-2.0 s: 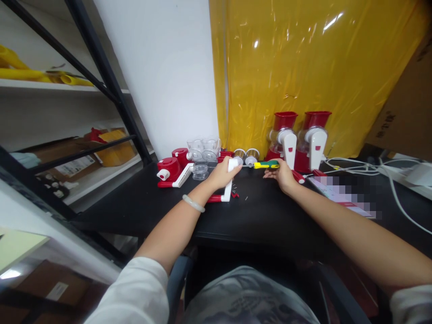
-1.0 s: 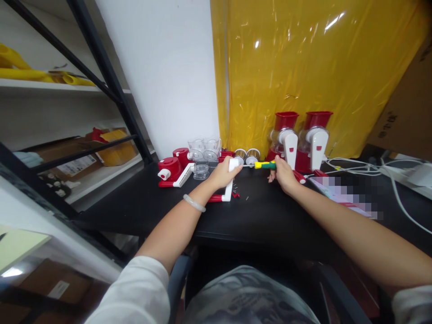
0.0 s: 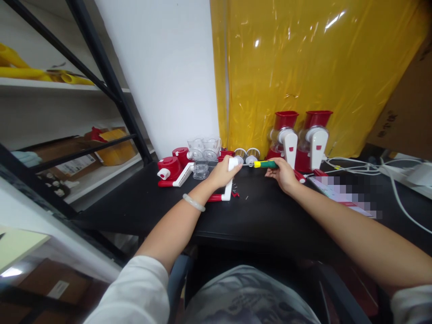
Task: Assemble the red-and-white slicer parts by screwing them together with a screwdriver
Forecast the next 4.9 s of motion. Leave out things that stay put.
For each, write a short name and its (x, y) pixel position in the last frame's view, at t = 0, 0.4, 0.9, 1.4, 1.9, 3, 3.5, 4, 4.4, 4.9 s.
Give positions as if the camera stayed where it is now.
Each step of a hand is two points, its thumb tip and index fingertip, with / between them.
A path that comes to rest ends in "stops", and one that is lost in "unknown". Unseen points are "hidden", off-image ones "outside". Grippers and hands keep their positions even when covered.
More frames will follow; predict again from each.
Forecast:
right hand: (273, 160)/(271, 161) (272, 157)/(271, 161) (273, 155)/(274, 166) (277, 155)/(270, 163) (273, 159)/(272, 161) (272, 161)/(271, 161) (274, 154)/(272, 164) (274, 161)/(270, 162) (272, 156)/(271, 162) (278, 153)/(271, 164)

